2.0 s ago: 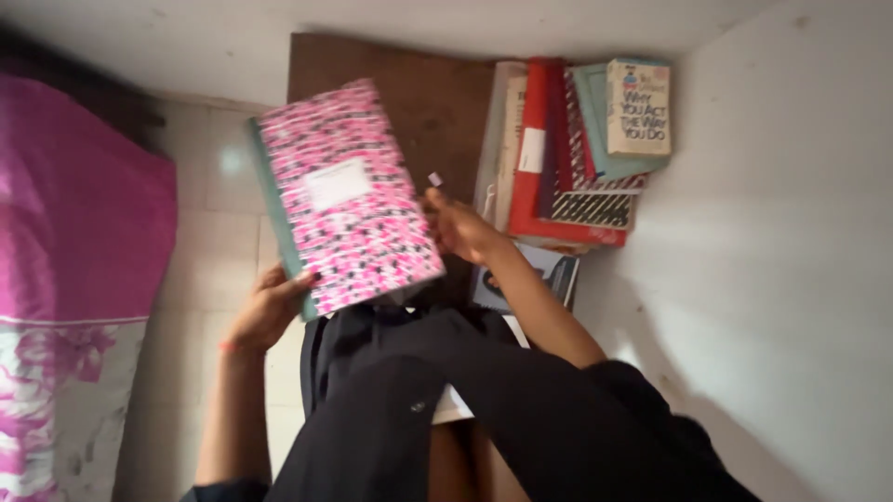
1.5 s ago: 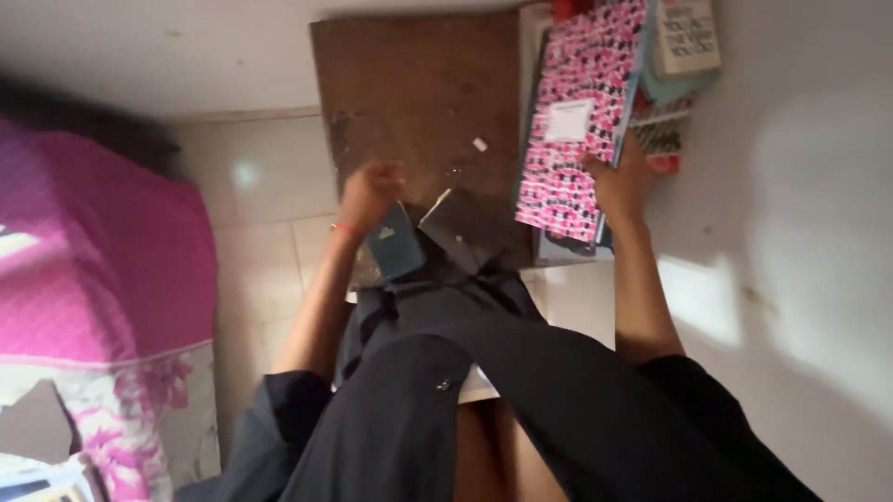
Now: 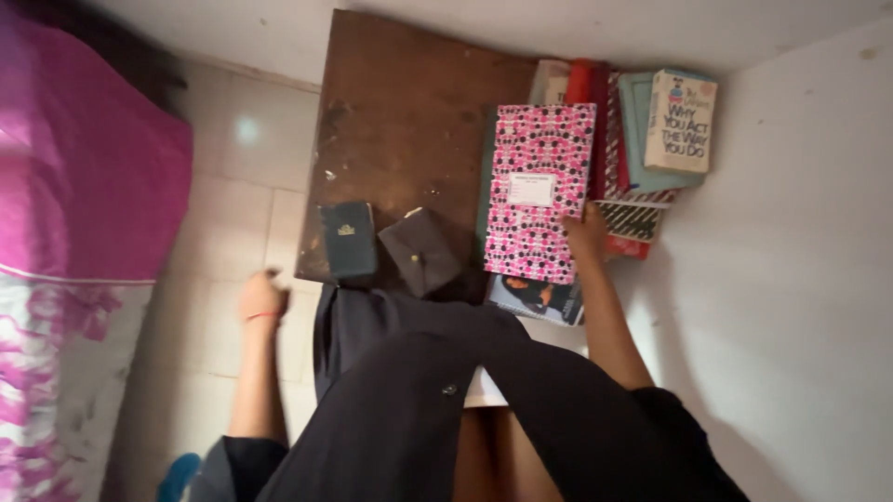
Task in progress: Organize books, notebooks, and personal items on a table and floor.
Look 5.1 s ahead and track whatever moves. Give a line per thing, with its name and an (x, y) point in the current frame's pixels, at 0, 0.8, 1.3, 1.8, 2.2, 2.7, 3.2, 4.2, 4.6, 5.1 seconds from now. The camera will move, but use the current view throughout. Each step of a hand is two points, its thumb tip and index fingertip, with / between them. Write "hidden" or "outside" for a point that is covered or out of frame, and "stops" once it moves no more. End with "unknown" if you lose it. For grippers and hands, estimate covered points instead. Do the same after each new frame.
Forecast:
pink patterned notebook: (536, 192) (529, 198) (533, 198) (534, 202) (530, 201) (511, 206) (511, 206) hidden hidden hidden
left hand: (287, 291)/(277, 271) (428, 185)/(428, 189) (430, 189)/(429, 190) (390, 184)/(385, 183) (190, 265)/(184, 256) (238, 219)/(244, 221) outside outside outside outside
right hand: (562, 216)/(572, 201) (559, 235)/(576, 217) (562, 229)/(577, 214) (564, 229)/(572, 215) (562, 220)/(569, 210) (427, 150)/(424, 132) (217, 256)/(248, 265) outside outside outside

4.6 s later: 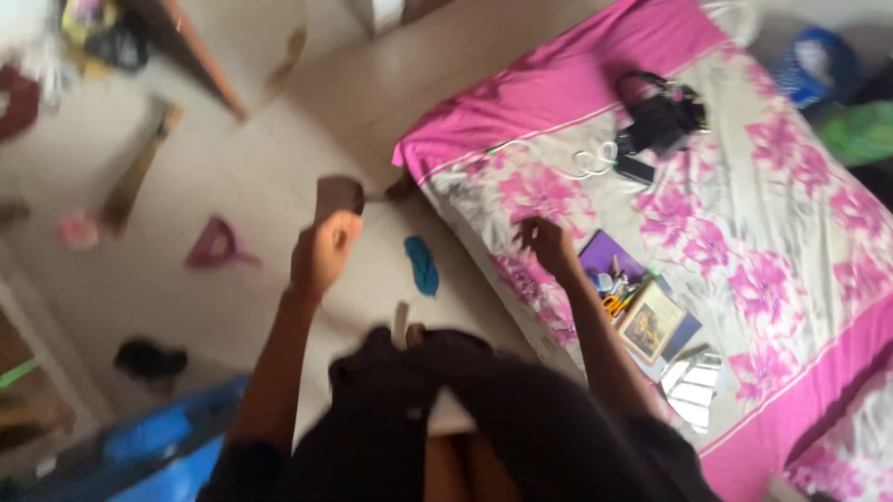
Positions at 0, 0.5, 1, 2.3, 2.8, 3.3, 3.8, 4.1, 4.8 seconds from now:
left hand: (349, 225)/(355, 216) (258, 63)/(264, 55) outside outside outside outside outside outside outside
right hand: (533, 239)/(515, 225) (417, 24)/(405, 11) outside outside outside outside outside outside outside

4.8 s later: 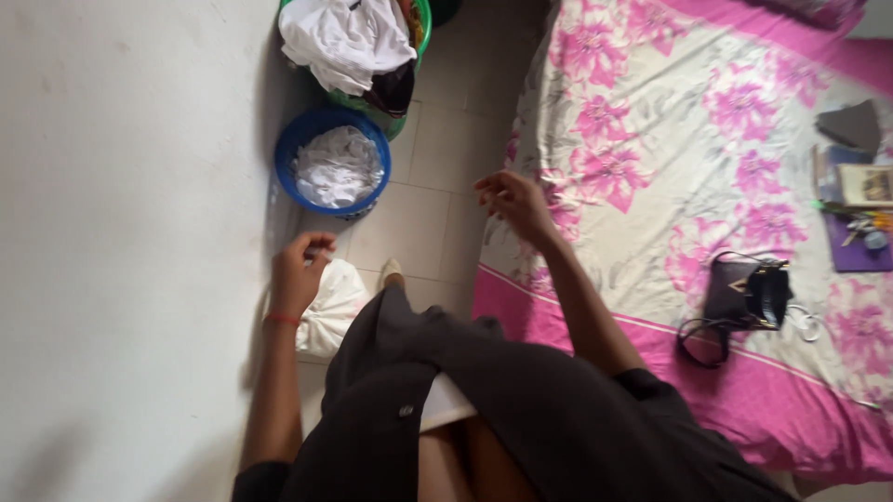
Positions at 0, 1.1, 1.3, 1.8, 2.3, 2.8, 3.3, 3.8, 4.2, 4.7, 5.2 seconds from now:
left hand: (325, 251)/(331, 242) outside outside outside outside outside outside outside outside outside outside
right hand: (488, 194)/(479, 190) outside outside outside outside outside outside outside outside outside outside

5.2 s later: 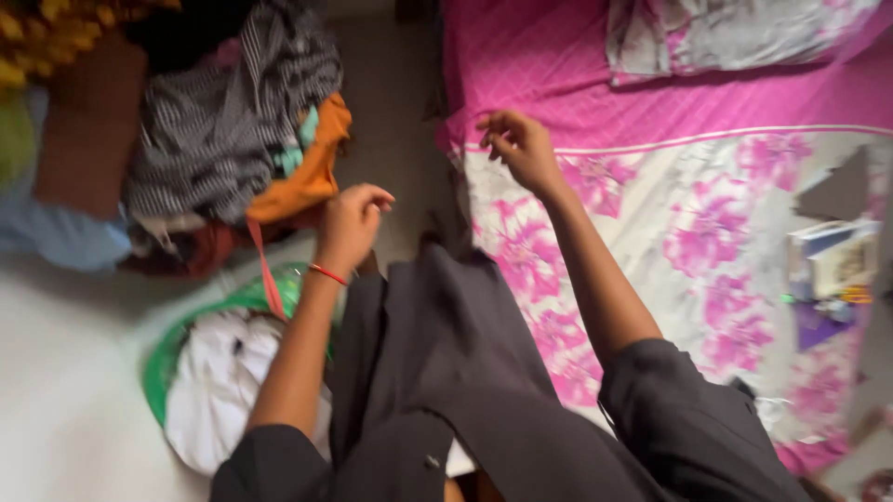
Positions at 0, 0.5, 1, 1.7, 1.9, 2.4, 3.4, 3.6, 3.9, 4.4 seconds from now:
beige cloth: hidden hidden hidden (456, 150) (530, 236) (613, 454) outside outside outside outside
left hand: (374, 205)/(389, 196) (402, 169)/(409, 167) (375, 203)/(380, 201) (414, 151)/(442, 123) (497, 225)/(521, 194) (585, 375)/(597, 369) outside outside outside outside
right hand: (494, 135)/(486, 123) (404, 166)/(403, 146) (407, 157)/(410, 144) (486, 222)/(487, 193) (605, 298)/(580, 257) outside outside outside outside outside

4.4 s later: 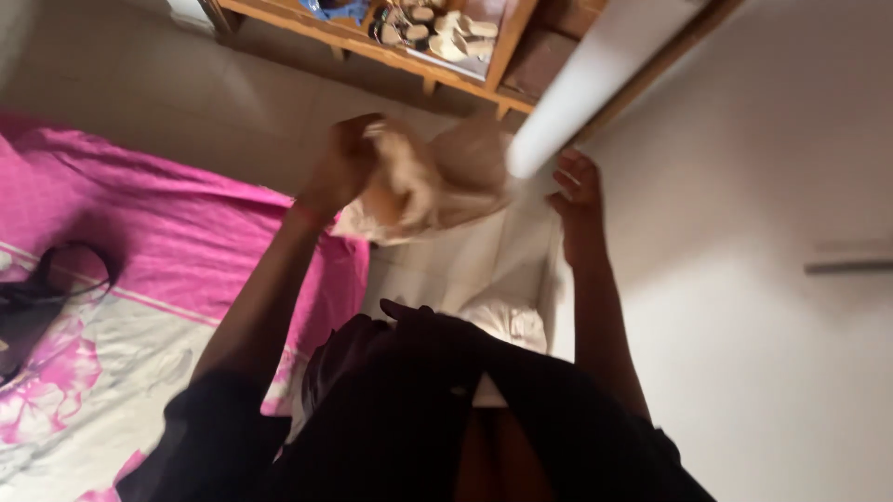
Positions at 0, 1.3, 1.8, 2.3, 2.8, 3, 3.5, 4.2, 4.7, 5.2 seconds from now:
beige cloth: (421, 181) outside outside outside outside outside outside outside outside outside
left hand: (370, 149)/(378, 117) outside outside outside outside outside outside outside outside outside
right hand: (550, 190)/(569, 151) outside outside outside outside outside outside outside outside outside

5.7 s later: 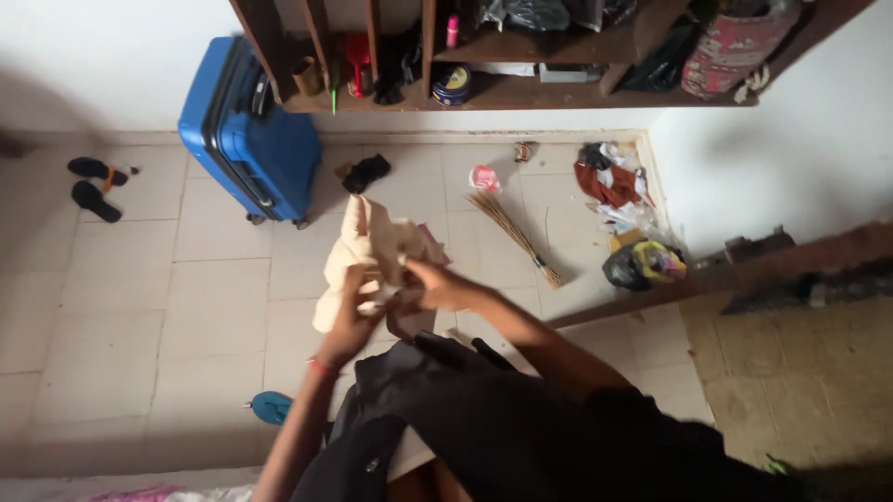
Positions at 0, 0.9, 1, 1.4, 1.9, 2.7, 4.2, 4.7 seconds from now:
beige cloth: (371, 259) (412, 235) (421, 232) (420, 268) (335, 242) (13, 358) outside outside
left hand: (377, 306)/(365, 273) (441, 261)/(426, 228) (439, 261)/(428, 233) (407, 254)/(385, 204) (283, 287)/(279, 281) outside outside outside
right hand: (401, 305)/(392, 255) (428, 221)/(419, 217) (430, 220)/(420, 217) (423, 229)/(416, 232) (338, 200)/(313, 202) (34, 281)/(51, 303) outside outside

